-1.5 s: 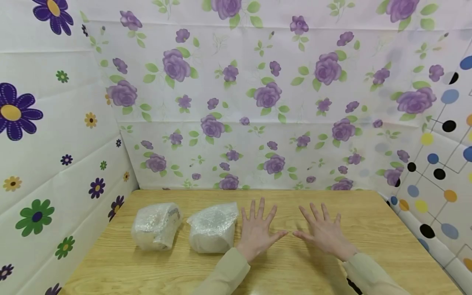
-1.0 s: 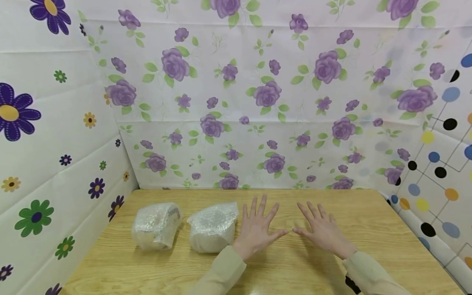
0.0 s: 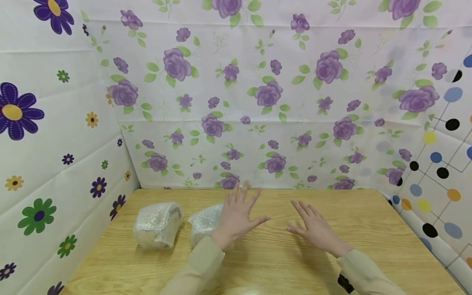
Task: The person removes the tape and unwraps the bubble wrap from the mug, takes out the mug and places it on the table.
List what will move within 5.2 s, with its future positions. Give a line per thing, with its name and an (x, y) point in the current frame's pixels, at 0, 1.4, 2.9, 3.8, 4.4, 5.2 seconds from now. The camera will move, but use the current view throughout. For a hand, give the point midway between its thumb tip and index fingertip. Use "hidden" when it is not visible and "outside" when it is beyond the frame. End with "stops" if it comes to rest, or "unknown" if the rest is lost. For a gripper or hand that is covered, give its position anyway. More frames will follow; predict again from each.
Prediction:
left hand: (261, 201) (220, 199) (206, 213) stops
right hand: (286, 212) (269, 207) (243, 208) (233, 210) stops

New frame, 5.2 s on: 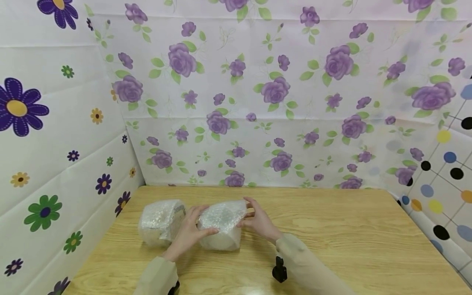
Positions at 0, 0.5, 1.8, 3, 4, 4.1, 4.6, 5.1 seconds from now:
bubble-wrapped mug: (222, 225) (231, 224) (256, 224) (263, 227) stops
left hand: (212, 215) (219, 212) (244, 212) (251, 214) (241, 213) stops
right hand: (238, 208) (247, 207) (272, 210) (279, 214) stops

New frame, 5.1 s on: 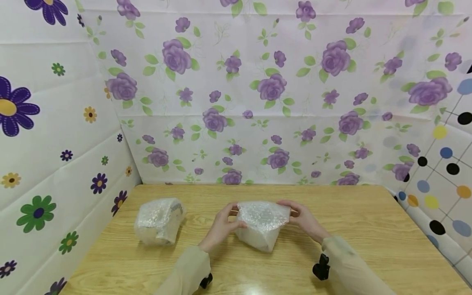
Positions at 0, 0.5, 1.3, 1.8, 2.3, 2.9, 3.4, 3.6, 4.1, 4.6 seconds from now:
bubble-wrapped mug: (261, 225) (264, 224) (273, 224) stops
left hand: (241, 211) (244, 208) (253, 207) (253, 209) (252, 211) stops
right hand: (275, 209) (281, 209) (291, 212) (291, 213) (289, 214) (290, 215) (300, 215) (302, 212) (295, 204) (284, 207)

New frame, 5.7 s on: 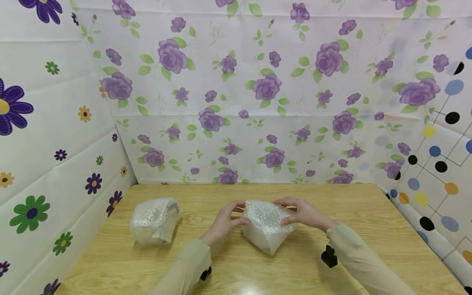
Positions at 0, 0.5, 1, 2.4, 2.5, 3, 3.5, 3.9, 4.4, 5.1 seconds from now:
left hand: (244, 211) (239, 210) (245, 222) (248, 224) (249, 226) (251, 229) stops

